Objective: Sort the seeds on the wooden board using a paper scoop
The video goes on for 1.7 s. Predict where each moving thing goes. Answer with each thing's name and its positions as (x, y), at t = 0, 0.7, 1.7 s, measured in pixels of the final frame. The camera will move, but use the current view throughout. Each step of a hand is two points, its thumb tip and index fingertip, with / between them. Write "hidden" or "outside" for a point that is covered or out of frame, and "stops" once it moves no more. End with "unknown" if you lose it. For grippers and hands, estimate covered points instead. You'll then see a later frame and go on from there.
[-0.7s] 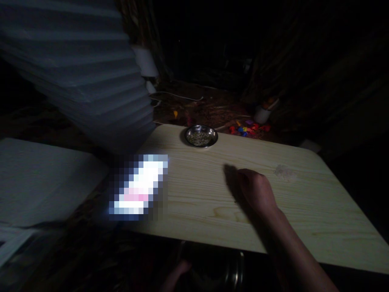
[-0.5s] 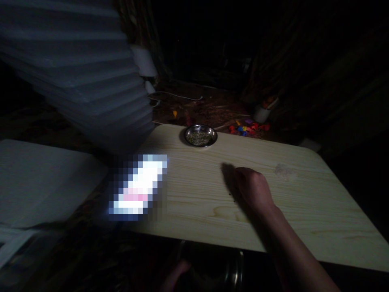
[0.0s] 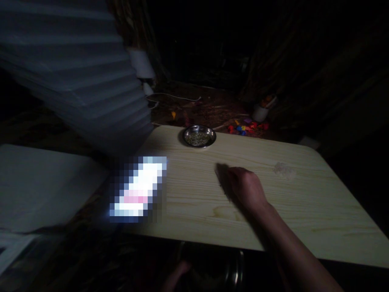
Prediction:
small pile of seeds: hidden (232, 196) (222, 193)

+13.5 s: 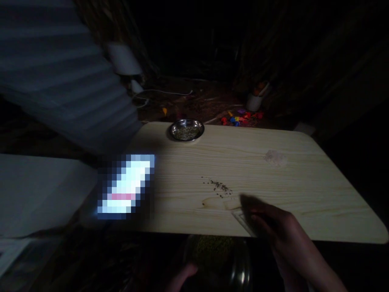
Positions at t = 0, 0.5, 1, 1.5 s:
small paper scoop: (241, 218) (230, 205) (226, 198) (217, 194)
right hand: (257, 219)/(248, 211) (246, 209)/(238, 201) (241, 202)/(236, 194) (230, 197)/(223, 188)

